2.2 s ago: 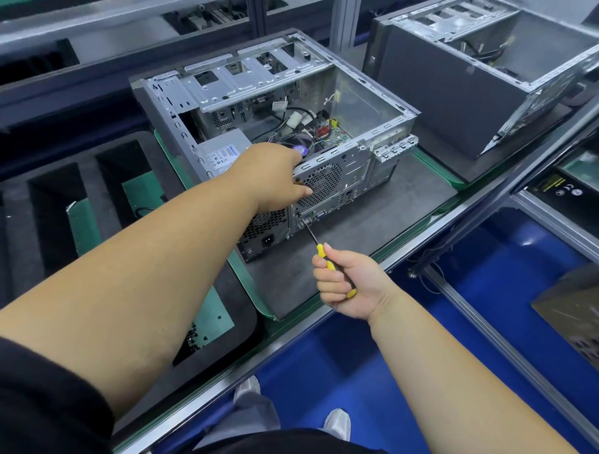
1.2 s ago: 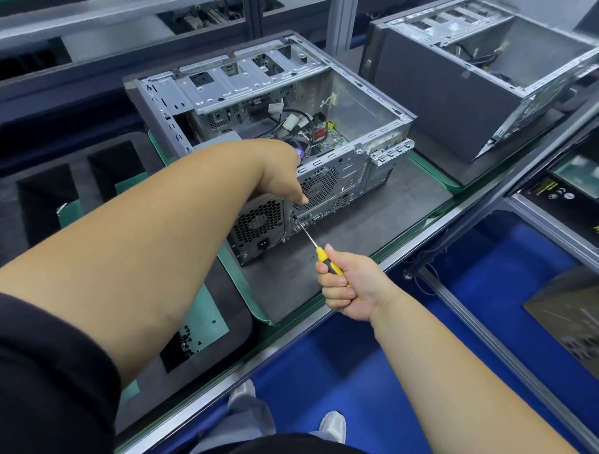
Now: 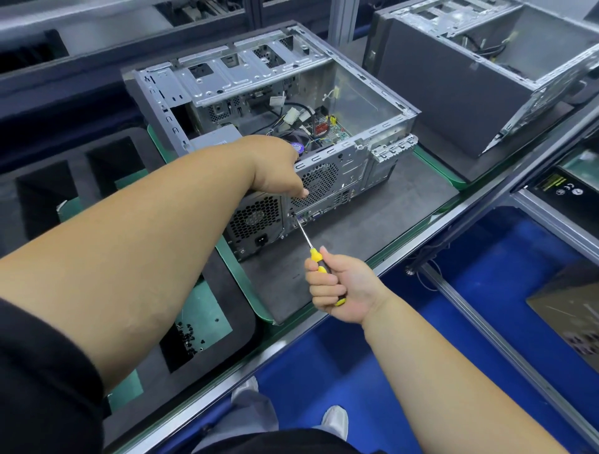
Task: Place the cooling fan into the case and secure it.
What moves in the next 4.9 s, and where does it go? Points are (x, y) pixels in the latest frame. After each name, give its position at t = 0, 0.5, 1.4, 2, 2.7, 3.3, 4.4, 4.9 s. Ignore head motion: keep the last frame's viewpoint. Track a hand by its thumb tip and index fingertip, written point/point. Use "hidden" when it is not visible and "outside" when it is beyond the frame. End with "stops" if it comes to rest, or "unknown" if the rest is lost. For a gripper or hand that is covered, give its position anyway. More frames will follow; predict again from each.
yellow and black screwdriver: (317, 257) (310, 247) (311, 238) (349, 269) (350, 267) (352, 266) (352, 268) (353, 263)
left hand: (305, 186)/(281, 172) (306, 187)/(279, 175) (306, 185)/(282, 173) (332, 199)/(305, 187) stops
right hand: (316, 250)/(313, 268) (312, 248)/(314, 271) (319, 243)/(319, 260) (345, 260)/(343, 282) (339, 264)/(357, 283) (343, 270)/(365, 281) (341, 273)/(359, 278) (351, 263)/(368, 269)

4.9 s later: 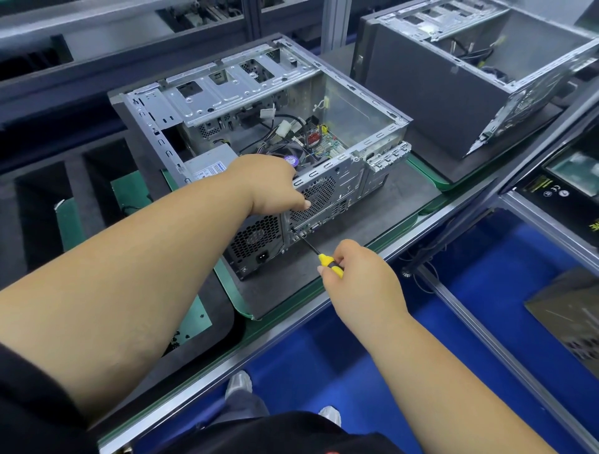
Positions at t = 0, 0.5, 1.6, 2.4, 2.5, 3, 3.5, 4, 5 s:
left hand: (309, 198)/(280, 190) (310, 199)/(281, 191) (297, 230)/(304, 231) (300, 230)/(306, 231) (300, 230)/(306, 231) (296, 233)/(304, 233) (296, 232)/(304, 231) (295, 232)/(303, 232) (289, 237)/(301, 230)
right hand: (324, 260)/(340, 266) (326, 258)/(318, 279) (311, 270)/(325, 269) (322, 263)/(319, 268) (330, 262)/(323, 269) (334, 256)/(332, 259) (325, 260)/(329, 257) (323, 258)/(324, 271) (320, 259)/(332, 270)

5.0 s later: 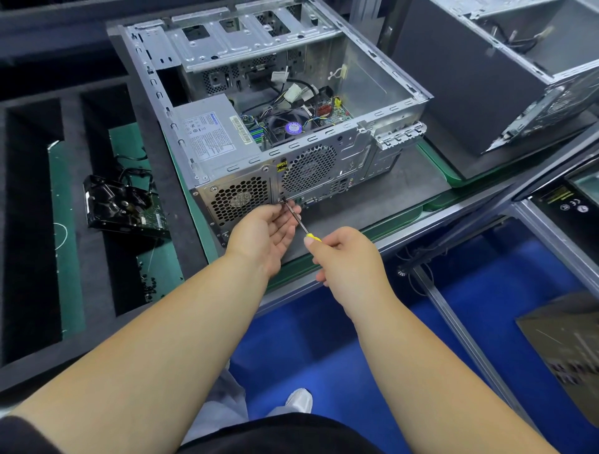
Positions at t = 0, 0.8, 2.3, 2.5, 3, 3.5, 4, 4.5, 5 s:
yellow and black screwdriver: (312, 237) (304, 254) (313, 242) (314, 240) (314, 245) (311, 243) (321, 237) (312, 243) (314, 239)
left hand: (280, 208)/(293, 203) (288, 203)/(291, 204) (289, 202)/(290, 205) (287, 201)/(294, 202) (284, 204)/(295, 202) (286, 212)/(300, 218) (313, 131)/(302, 138) (299, 164)/(276, 149) (307, 155)/(280, 148)
right hand: (307, 235)/(319, 249) (299, 239)/(301, 259) (319, 231)/(310, 256) (305, 236)/(315, 253) (312, 231)/(299, 253) (314, 235)/(303, 254) (318, 238)/(328, 252) (312, 234)/(302, 253) (312, 246)/(325, 261)

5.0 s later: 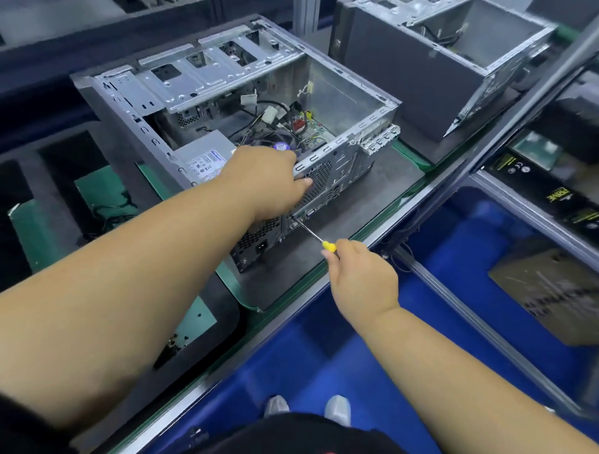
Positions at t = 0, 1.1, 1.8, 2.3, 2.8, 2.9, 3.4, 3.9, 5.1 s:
right hand: (329, 253)/(344, 264) (329, 240)/(331, 263) (327, 241)/(334, 265) (328, 259)/(345, 270) (320, 251)/(330, 268) (325, 253)/(338, 268) (325, 241)/(328, 265) (333, 246)/(347, 258) (336, 247)/(345, 259)

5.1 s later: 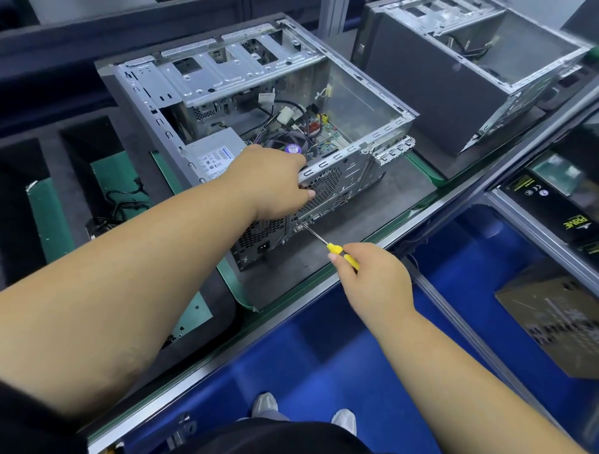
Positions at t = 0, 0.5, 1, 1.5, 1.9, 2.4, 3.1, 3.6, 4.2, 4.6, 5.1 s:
yellow and black screwdriver: (335, 249) (329, 252) (325, 258) (328, 249) (295, 287) (182, 314) (161, 317) (167, 317) (107, 272) (53, 245) (211, 206)
small black screw: hidden hidden hidden hidden hidden hidden hidden hidden (79, 303) (67, 272) (159, 238)
left hand: (315, 184)/(292, 175) (315, 185)/(292, 174) (314, 185)/(293, 174) (316, 183)/(294, 173) (217, 134)/(229, 128) (67, 231)/(86, 225) (88, 272)/(97, 266) (89, 270)/(96, 263) (103, 274)/(120, 263) (87, 259)/(106, 256) (170, 236)/(174, 228)
right hand: (338, 255)/(346, 268) (324, 258)/(341, 268) (314, 260)/(327, 272) (324, 247)/(334, 273) (307, 292)/(308, 295) (197, 315)/(188, 312) (153, 310)/(167, 310) (157, 314)/(172, 311) (98, 265)/(111, 264) (46, 234)/(59, 235) (216, 181)/(216, 187)

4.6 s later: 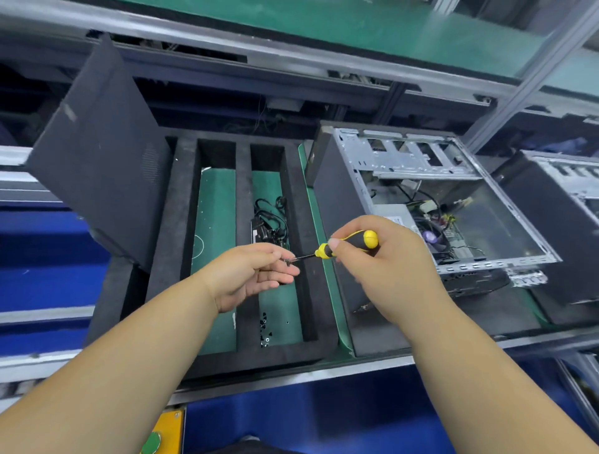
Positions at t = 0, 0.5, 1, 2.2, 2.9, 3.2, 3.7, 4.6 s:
yellow and black screwdriver: (329, 249) (470, 280) outside (480, 342) (482, 338) (483, 338) (484, 341) (480, 333)
small black screw: (289, 261) (388, 275) (547, 338) (463, 296) (463, 295) (464, 295) hidden hidden
left hand: (278, 253)/(291, 257) (367, 271)/(369, 266) (499, 318)/(500, 315) (451, 295)/(464, 296) (450, 295)/(460, 296) (449, 296)/(462, 298) (457, 298)/(465, 300) (458, 297)/(463, 302)
right hand: (334, 242)/(333, 244) (483, 268)/(479, 271) outside (478, 346)/(479, 344) (482, 338)/(479, 351) (477, 339)/(477, 354) (484, 332)/(477, 350) (478, 335)/(477, 350)

